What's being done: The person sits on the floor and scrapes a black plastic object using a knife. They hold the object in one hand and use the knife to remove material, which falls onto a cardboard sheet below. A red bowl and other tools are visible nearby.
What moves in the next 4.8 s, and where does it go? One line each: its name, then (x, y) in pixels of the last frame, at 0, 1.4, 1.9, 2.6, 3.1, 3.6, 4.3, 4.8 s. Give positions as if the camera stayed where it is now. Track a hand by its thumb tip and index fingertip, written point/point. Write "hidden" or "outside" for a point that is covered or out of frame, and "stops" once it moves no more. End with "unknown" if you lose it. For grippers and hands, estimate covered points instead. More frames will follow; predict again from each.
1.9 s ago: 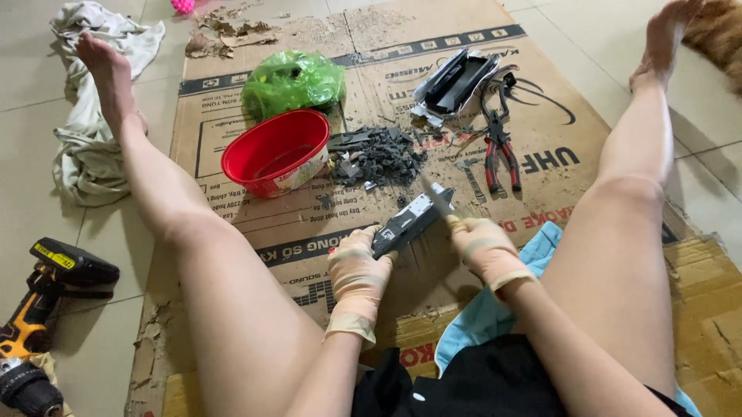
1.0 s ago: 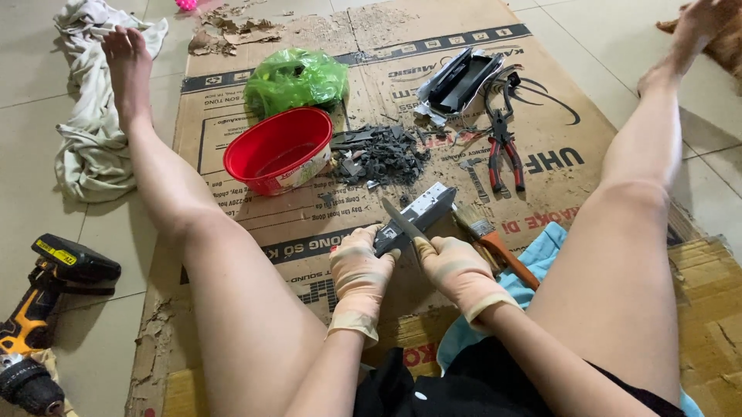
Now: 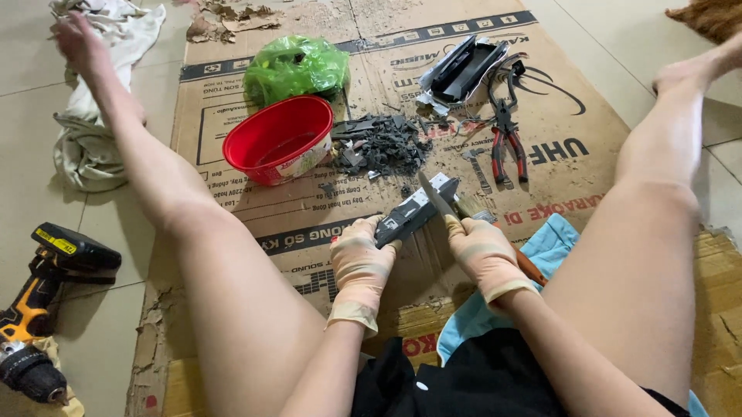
small knife with yellow handle: (443, 207) (427, 216) (439, 207) (436, 212) (428, 212) (400, 225) (401, 223) (421, 218)
right hand: (456, 225)/(454, 238) (431, 229)/(438, 244) (451, 220)/(450, 237) (444, 231)/(445, 243) (430, 227)/(433, 243) (409, 241)/(416, 253) (408, 237)/(417, 253) (421, 236)/(429, 248)

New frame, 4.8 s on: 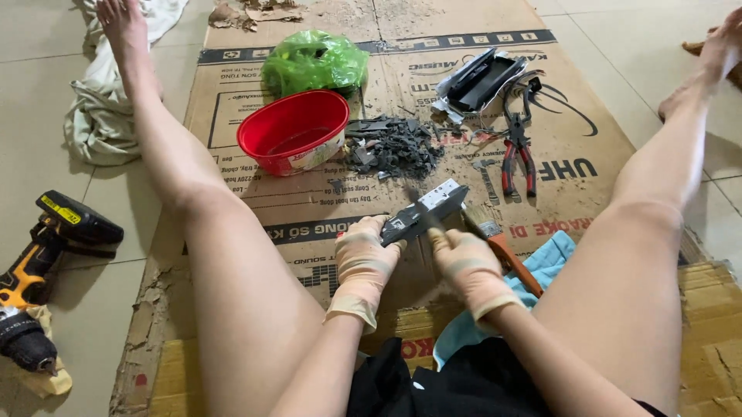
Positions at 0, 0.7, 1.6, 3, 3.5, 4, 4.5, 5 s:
small knife with yellow handle: (430, 220) (411, 226) (428, 223) (419, 228) (419, 229) (429, 221) (445, 209) (421, 228)
left hand: (396, 245)/(389, 223) (398, 243)/(388, 221) (401, 227)/(385, 203) (404, 240)/(395, 215) (403, 242)/(395, 215) (402, 242)/(392, 216) (405, 241)/(393, 216) (396, 244)/(390, 216)
right hand: (429, 238)/(435, 250) (417, 246)/(420, 258) (435, 240)/(438, 254) (423, 248)/(428, 260) (422, 247)/(429, 259) (432, 236)/(435, 248) (451, 227)/(451, 238) (438, 244)/(431, 259)

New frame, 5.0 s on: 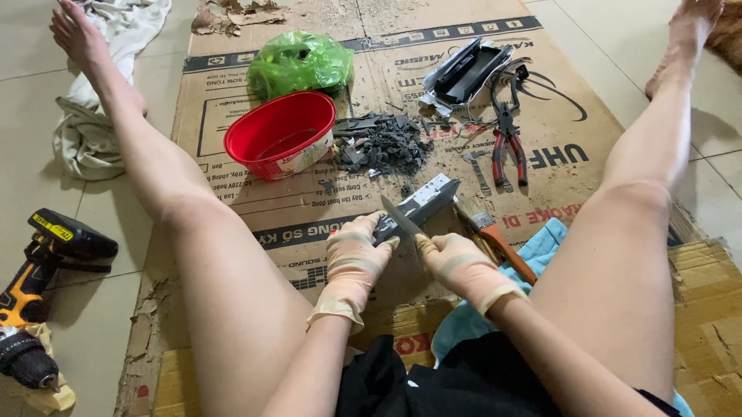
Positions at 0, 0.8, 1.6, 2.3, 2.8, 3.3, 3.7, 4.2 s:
small knife with yellow handle: (409, 227) (424, 218) (422, 218) (411, 229) (428, 219) (425, 211) (426, 208) (436, 210)
right hand: (427, 243)/(421, 257) (439, 237)/(433, 245) (437, 238)/(432, 253) (421, 243)/(424, 258) (434, 233)/(437, 248) (436, 219)/(443, 236) (442, 223)/(446, 232) (444, 223)/(451, 240)

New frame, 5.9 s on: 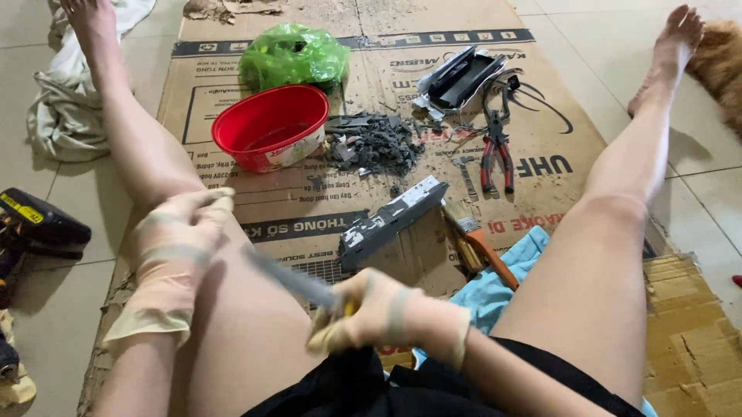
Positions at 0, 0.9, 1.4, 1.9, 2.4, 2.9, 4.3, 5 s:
small knife with yellow handle: (315, 291) (249, 302) (411, 206) (431, 173) (434, 203) (425, 215) (407, 225) (399, 221)
black plastic block with white patches: (394, 222) (394, 222) (394, 222) (394, 222) (410, 218) (411, 218) (404, 219) (404, 218)
left hand: (223, 205)/(221, 200) (127, 229)/(119, 226) (325, 192)/(326, 168) (346, 200)/(343, 191) (404, 251)/(361, 209) (391, 248)/(374, 227) (388, 250)/(364, 234) (386, 253)/(364, 233)
right hand: (324, 350)/(315, 341) (258, 347)/(269, 342) (388, 228)/(399, 240) (431, 194)/(431, 190) (440, 215)/(438, 217) (440, 230)/(436, 239) (428, 243)/(428, 246) (415, 238)/(421, 243)

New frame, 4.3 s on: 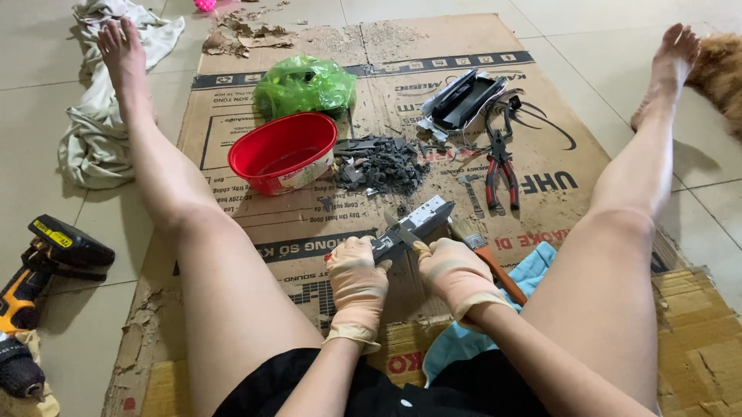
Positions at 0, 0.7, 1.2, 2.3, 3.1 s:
right hand: (429, 254)/(431, 257) (416, 249)/(423, 255) (413, 244)/(429, 261) (403, 243)/(425, 276) (422, 249)/(436, 262)

